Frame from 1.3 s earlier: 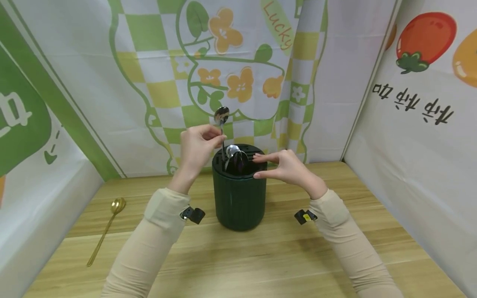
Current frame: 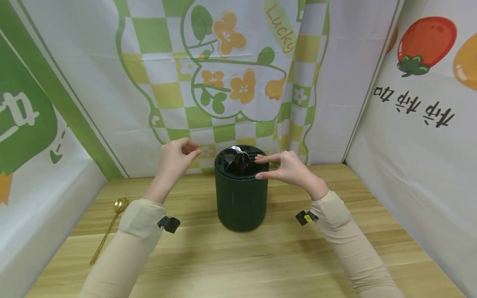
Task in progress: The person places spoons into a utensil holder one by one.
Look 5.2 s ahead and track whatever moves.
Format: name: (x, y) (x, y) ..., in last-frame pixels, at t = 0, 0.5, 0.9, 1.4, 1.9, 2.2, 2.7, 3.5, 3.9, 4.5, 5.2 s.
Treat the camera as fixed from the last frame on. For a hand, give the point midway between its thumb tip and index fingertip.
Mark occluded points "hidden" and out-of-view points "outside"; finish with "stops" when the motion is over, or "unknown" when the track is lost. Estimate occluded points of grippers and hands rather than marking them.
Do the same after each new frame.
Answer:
gold spoon: (110, 228) (110, 228) (110, 228) (110, 228) (110, 228) (110, 228) (110, 228) (117, 221) (117, 221) (122, 224) (132, 221)
left hand: (195, 149) (163, 160) (150, 170) (140, 185) (124, 198) (115, 205) (107, 215) (105, 220) (107, 220) (113, 223) (118, 222)

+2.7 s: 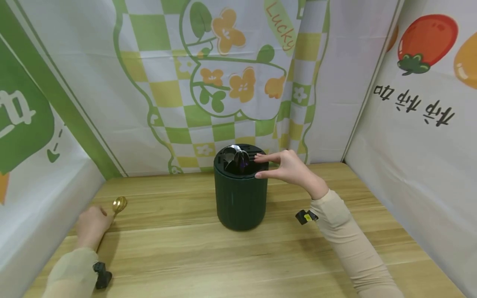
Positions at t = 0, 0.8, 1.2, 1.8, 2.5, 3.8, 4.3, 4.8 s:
gold spoon: (110, 225) (112, 224) (113, 224) (116, 227) (124, 225) (154, 209) (161, 200) (175, 187)
left hand: (105, 215) (103, 220) (105, 220) (112, 223) (117, 222) (142, 205) (156, 194) (169, 181)

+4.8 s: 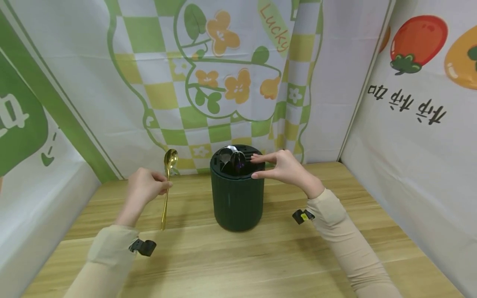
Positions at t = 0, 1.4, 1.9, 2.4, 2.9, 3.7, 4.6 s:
gold spoon: (167, 188) (188, 155) (194, 147) (199, 136) (204, 126) (216, 134) (217, 147)
left hand: (165, 183) (187, 153) (191, 145) (197, 135) (202, 126) (213, 131) (213, 144)

